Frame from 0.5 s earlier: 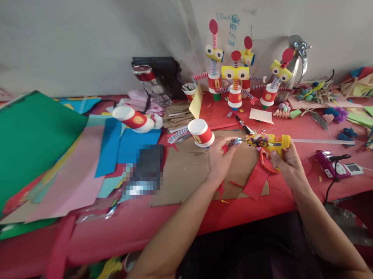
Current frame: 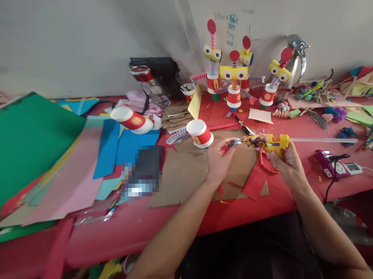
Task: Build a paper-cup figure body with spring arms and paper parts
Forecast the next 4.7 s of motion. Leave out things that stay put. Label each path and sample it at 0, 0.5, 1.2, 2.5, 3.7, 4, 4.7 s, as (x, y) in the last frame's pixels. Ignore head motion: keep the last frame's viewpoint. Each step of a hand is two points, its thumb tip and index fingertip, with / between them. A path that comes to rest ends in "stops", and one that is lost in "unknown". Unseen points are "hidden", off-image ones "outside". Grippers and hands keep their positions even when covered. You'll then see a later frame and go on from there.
striped paper spring arm with red hand: (177, 136) (177, 136) (177, 136) (183, 132) stops
striped paper spring arm with red hand: (231, 143) (231, 144) (228, 140) (219, 126) (216, 127) stops
yellow hot glue gun: (272, 143) (274, 142) (288, 132) (285, 135) stops
left hand: (237, 142)/(238, 141) (237, 142)/(237, 140) (236, 140)/(234, 138) (201, 134)/(188, 119) (202, 134)/(195, 123) (203, 133)/(196, 122) (200, 133)/(192, 119)
right hand: (268, 152)/(273, 147) (269, 151)/(273, 148) (283, 132)/(288, 138) (213, 128)/(207, 126) (209, 128)/(203, 125) (212, 126)/(205, 125) (224, 111)/(216, 100)

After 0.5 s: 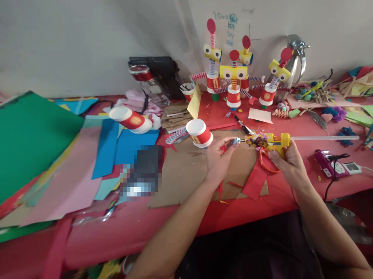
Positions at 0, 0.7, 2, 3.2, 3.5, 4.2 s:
striped paper spring arm with red hand: (176, 136) (176, 136) (183, 132) stops
striped paper spring arm with red hand: (231, 143) (227, 139) (219, 126) (216, 126) stops
yellow hot glue gun: (273, 142) (287, 131) (285, 135) stops
left hand: (236, 142)/(237, 139) (235, 139)/(234, 138) (201, 134)/(188, 118) (201, 133)/(194, 122) (202, 133)/(195, 122) (199, 133)/(192, 119)
right hand: (268, 151)/(273, 148) (283, 132)/(288, 137) (212, 128)/(207, 126) (209, 128)/(202, 125) (212, 126)/(204, 125) (224, 111)/(215, 99)

